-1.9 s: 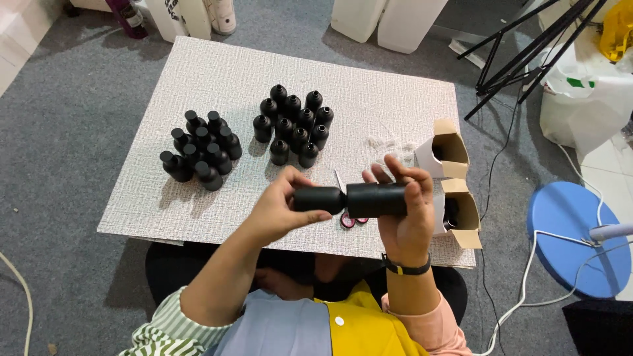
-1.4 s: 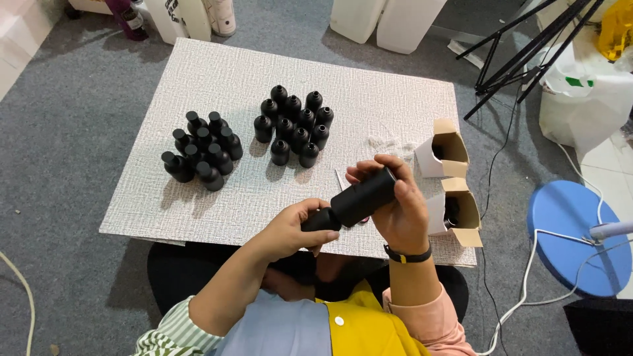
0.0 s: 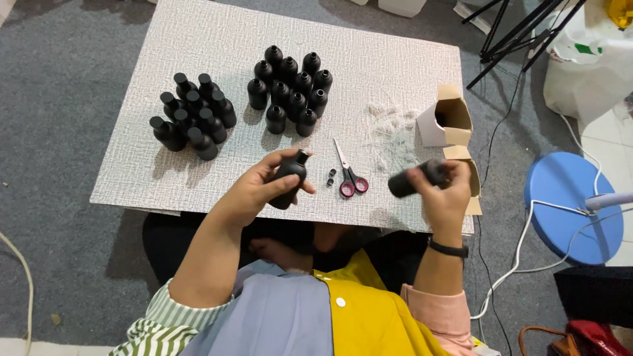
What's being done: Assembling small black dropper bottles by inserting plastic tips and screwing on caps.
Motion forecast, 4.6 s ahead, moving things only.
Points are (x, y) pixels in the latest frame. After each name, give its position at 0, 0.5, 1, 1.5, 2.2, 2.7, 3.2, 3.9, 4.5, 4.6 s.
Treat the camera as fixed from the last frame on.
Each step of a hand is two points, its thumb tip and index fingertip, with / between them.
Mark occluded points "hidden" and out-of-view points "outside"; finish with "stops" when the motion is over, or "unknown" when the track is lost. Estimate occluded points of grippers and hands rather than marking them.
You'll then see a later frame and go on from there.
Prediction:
small matte black bottle: (288, 180) (274, 177) (306, 210) (321, 177) (335, 178) (332, 178) (333, 178) (337, 184) (339, 194) (339, 192)
black cylindrical pressing tool: (416, 179) (400, 194) stops
left hand: (292, 180)/(300, 154) (276, 162)/(289, 155) (307, 188)/(320, 187) (325, 176)/(327, 148) (316, 158)/(328, 151) (327, 165)/(323, 155) (323, 158)/(331, 149) (335, 172)/(336, 152) (339, 182)/(343, 165) (337, 184)/(343, 166)
right hand: (410, 168)/(441, 163) (388, 203)/(410, 178) (328, 196)/(321, 181) (340, 169)/(353, 145) (351, 188)/(339, 168) (331, 201)/(328, 173) (351, 196)/(337, 173) (357, 190)/(341, 175) (343, 214)/(342, 187) (345, 210)/(341, 187)

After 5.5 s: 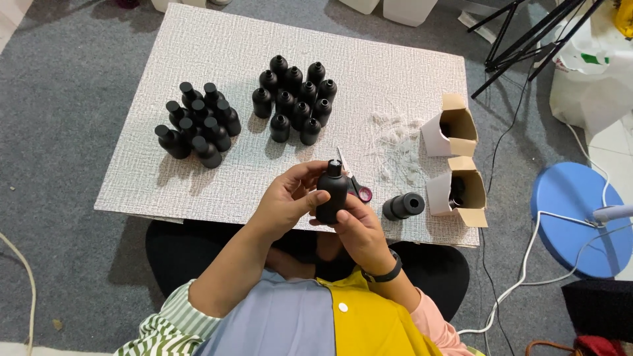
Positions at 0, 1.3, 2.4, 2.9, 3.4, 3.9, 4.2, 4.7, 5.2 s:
small matte black bottle: (331, 194) (325, 187) (321, 183) (326, 186) (334, 184) (331, 188) (330, 186) (320, 196) (322, 203)
left hand: (328, 198)/(329, 165) (337, 199)/(326, 162) (331, 187)/(319, 158) (315, 168)/(322, 157) (324, 168)/(327, 157) (322, 168)/(332, 158) (327, 191)/(331, 156) (318, 186)/(326, 172) (318, 175)/(334, 198)
right hand: (342, 214)/(331, 194) (327, 212)/(326, 184) (325, 211)/(332, 180) (345, 202)/(332, 179) (338, 205)/(339, 180) (351, 202)/(316, 190) (353, 196)/(318, 201) (349, 187)/(345, 168) (346, 189)/(340, 176)

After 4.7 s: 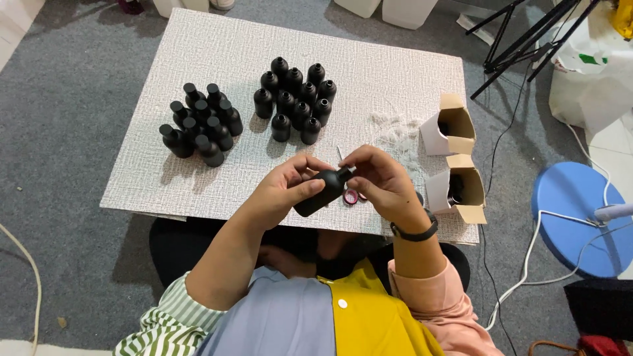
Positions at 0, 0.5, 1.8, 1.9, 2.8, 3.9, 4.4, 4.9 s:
small matte black bottle: (320, 192) (322, 199) (296, 194) (297, 194) (312, 181) (321, 200) (320, 196) (319, 195)
small black cap: hidden hidden (334, 179) (334, 179) (366, 170) (368, 178) (368, 178) (363, 180)
left hand: (318, 182)/(327, 169) (319, 171)/(334, 194) (307, 194)/(299, 188) (307, 194)/(299, 187) (322, 196)/(321, 164) (330, 217)/(335, 190) (332, 207)/(334, 193) (330, 204)/(332, 194)
right hand: (349, 183)/(345, 165) (346, 185)/(339, 172) (341, 179)/(334, 171) (340, 177)/(329, 171) (372, 176)/(362, 158) (374, 182)/(378, 175) (375, 180)/(378, 174) (370, 182)/(376, 174)

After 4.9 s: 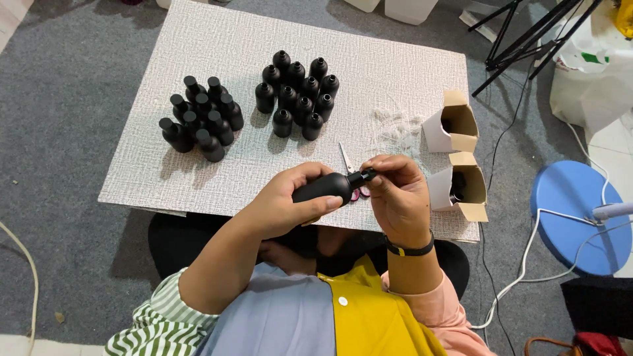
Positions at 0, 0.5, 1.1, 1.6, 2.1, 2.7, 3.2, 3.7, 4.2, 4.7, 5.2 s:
small matte black bottle: (324, 190) (322, 191) (317, 192) (316, 193) (316, 194) (318, 211) (319, 207) (318, 206) (327, 178) (326, 185) (313, 204)
small black cap: (369, 175) (365, 177) (359, 183) (358, 184) (353, 190) (351, 218) (349, 215) (347, 211) (358, 162) (355, 166) (339, 183)
left hand: (335, 199)/(337, 189) (334, 199)/(333, 192) (325, 200)/(331, 193) (326, 201)/(331, 194) (327, 202)/(328, 198) (326, 227)/(323, 216) (326, 222)/(323, 211) (326, 219)/(323, 209) (334, 187)/(340, 175) (336, 199)/(336, 174) (326, 225)/(318, 185)
right hand: (376, 177)/(382, 169) (367, 178)/(374, 174) (360, 184)/(365, 181) (363, 178)/(364, 187) (356, 183)/(358, 191) (352, 209)/(352, 212) (350, 203)/(354, 209) (350, 199)/(352, 205) (366, 163)/(356, 154) (364, 167)/(352, 160) (348, 183)/(339, 169)

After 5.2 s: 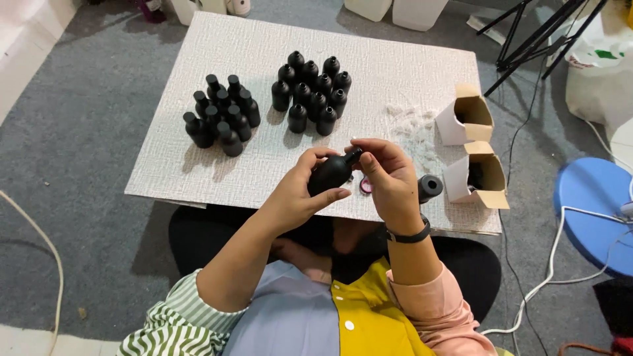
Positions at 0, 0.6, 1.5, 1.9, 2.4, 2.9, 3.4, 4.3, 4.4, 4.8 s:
small matte black bottle: (331, 173) (309, 181) (284, 172) (319, 195) (340, 183) (354, 174) (368, 167) (381, 176) (381, 177) (376, 179)
small black cap: (356, 153) (324, 150) (298, 141) (345, 160) (378, 167) (391, 161) (383, 137) (375, 146) (376, 147) (373, 152)
left hand: (345, 191)/(336, 156) (319, 192)/(311, 161) (300, 190)/(280, 148) (326, 206)/(320, 168) (351, 196)/(346, 164) (365, 192)/(351, 158) (379, 171)/(362, 155) (373, 142)/(371, 136) (375, 143)/(373, 137) (377, 148)/(374, 139)
right hand: (365, 153)/(356, 141) (331, 146)/(317, 136) (306, 134)/(290, 123) (355, 160)/(343, 149) (379, 161)/(380, 160) (390, 164)/(389, 153) (381, 167)/(373, 142) (399, 159)/(378, 148) (407, 155)/(375, 151) (384, 176)/(373, 155)

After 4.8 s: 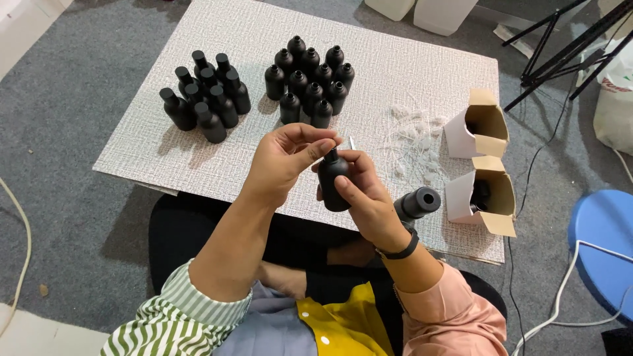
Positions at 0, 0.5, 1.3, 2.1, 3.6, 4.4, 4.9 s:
small matte black bottle: (334, 182) (342, 181) (349, 187) (347, 183) (322, 174) (314, 162) (328, 151)
small black cap: (330, 148) (341, 142) (347, 152) (346, 145) (329, 139) (317, 124) (323, 109)
left hand: (335, 144)/(334, 133) (325, 138)/(344, 132) (348, 163)/(342, 139) (351, 160)/(354, 154) (329, 171)/(329, 146) (298, 146)/(310, 131) (323, 160)/(319, 128)
right hand: (343, 179)/(334, 153) (352, 180)/(351, 142) (342, 183)/(347, 143) (354, 187)/(356, 157) (336, 178)/(328, 156) (328, 185)/(316, 155) (318, 187)/(339, 143)

